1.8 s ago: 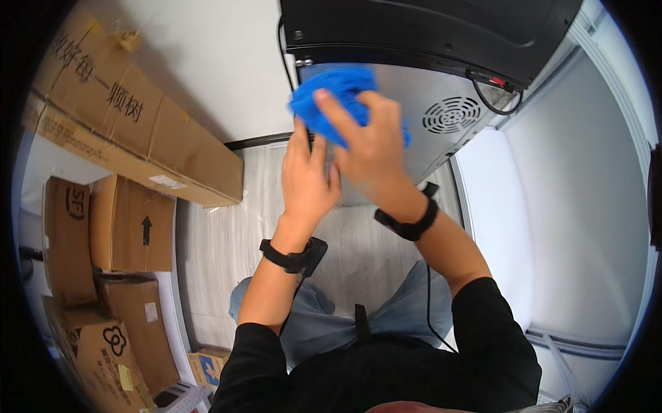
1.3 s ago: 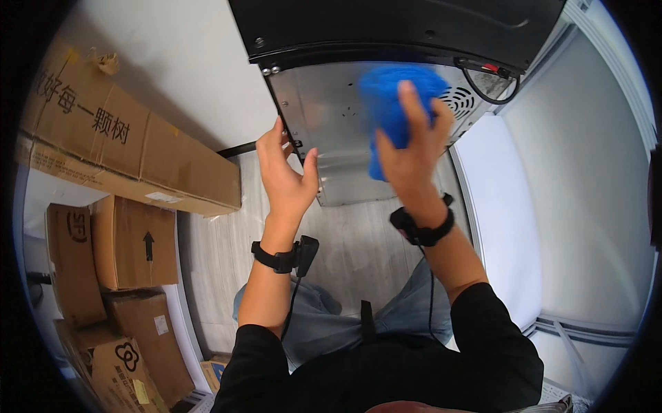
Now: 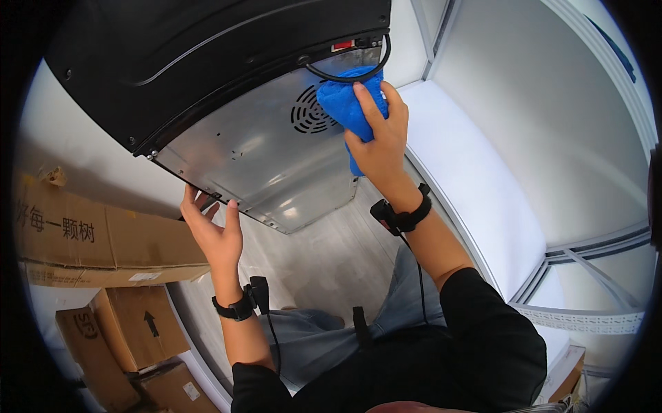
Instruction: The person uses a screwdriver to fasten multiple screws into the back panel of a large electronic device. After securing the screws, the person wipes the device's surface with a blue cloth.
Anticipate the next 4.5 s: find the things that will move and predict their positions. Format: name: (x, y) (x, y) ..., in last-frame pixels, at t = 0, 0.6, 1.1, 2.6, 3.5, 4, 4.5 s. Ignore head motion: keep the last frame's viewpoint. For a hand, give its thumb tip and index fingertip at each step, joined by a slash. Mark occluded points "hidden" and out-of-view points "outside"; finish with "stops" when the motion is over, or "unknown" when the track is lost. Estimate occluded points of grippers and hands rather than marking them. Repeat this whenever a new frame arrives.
blue microfiber cloth: (352, 104) (251, 155) (280, 161) (275, 189) (336, 177) (335, 177) (351, 167)
left hand: (231, 201)/(190, 181) (224, 223)/(193, 180) (227, 232)/(196, 180) (230, 224)/(199, 187) (229, 224)/(199, 201) (257, 229)/(247, 219) (262, 225)/(250, 214)
right hand: (351, 129)/(351, 88) (270, 176)/(239, 162) (286, 181)/(266, 166) (280, 204)/(273, 189) (331, 183)/(342, 165) (331, 190)/(344, 170) (346, 178)/(360, 156)

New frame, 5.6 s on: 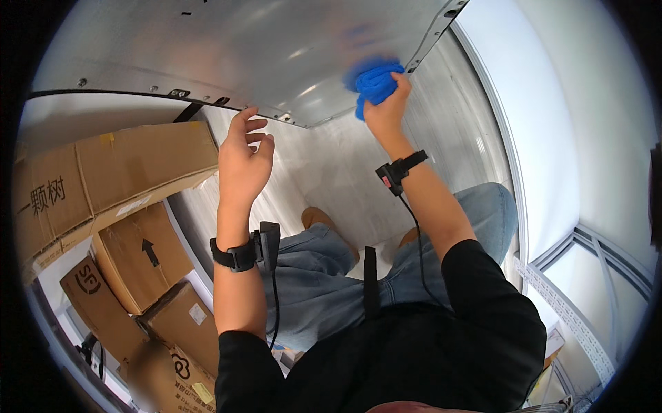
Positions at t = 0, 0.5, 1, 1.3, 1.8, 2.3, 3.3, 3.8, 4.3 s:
blue microfiber cloth: (378, 84) (391, 82) (342, 92) (334, 102) (354, 102) (375, 101) (261, 48) (149, 50) outside
left hand: (265, 137)/(256, 114) (267, 172)/(259, 153) (285, 147)/(279, 131) (295, 135)/(291, 117) (293, 137)/(285, 122) (294, 140)/(283, 120) (216, 125)/(179, 107) (227, 114)/(164, 96) (217, 111)/(162, 93)
right hand: (374, 92)/(395, 73) (386, 84)/(415, 67) (341, 103)/(357, 80) (334, 114)/(345, 90) (349, 113)/(364, 92) (368, 100)/(395, 90) (302, 62)/(259, 19) (190, 64)/(115, 39) unknown

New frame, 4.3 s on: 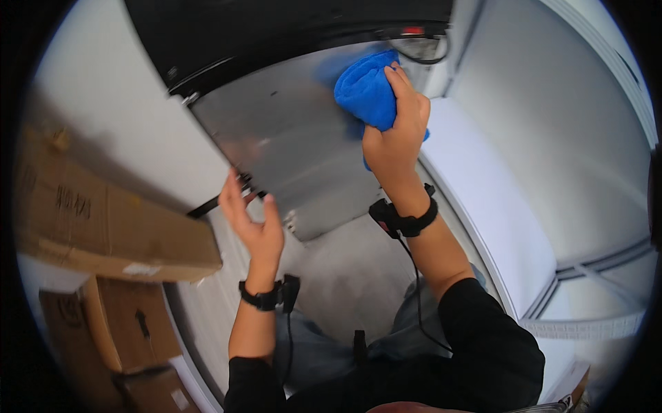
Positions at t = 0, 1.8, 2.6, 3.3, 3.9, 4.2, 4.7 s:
blue microfiber cloth: (370, 91) (354, 195) (362, 199) (370, 195) (328, 223) (350, 189) (326, 148)
left hand: (262, 196)/(232, 170) (290, 228)/(283, 211) (299, 232)/(287, 214) (301, 232)/(290, 214) (296, 241)/(283, 223) (306, 233)/(295, 213) (307, 215)/(298, 197)
right hand: (382, 119)/(384, 72) (346, 202)/(366, 184) (355, 201)/(377, 186) (366, 197)/(389, 179) (324, 224)/(349, 208) (341, 193)/(371, 178) (331, 161)/(334, 117)

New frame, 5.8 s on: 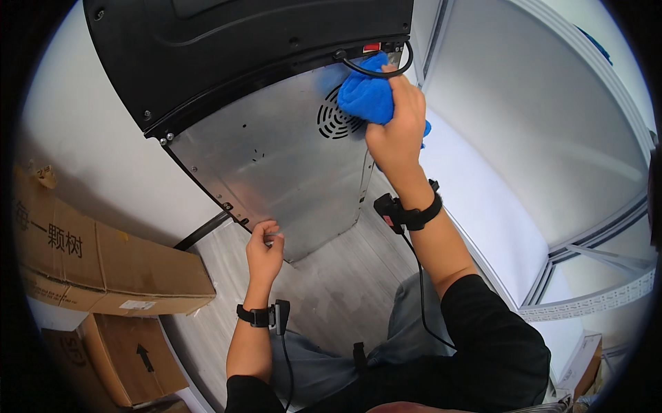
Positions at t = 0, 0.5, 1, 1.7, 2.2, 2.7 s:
blue microfiber cloth: (367, 95) (368, 110) (371, 116) (311, 225) (413, 188) hidden
left hand: (280, 235)/(274, 224) (280, 235)/(273, 224) (283, 235)/(276, 222) (283, 247)/(282, 233) (408, 236)/(397, 177) unknown
right hand: (384, 116)/(383, 73) (381, 135)/(389, 90) (378, 135)/(384, 96) (315, 235)/(321, 212) (400, 206)/(438, 160) unknown

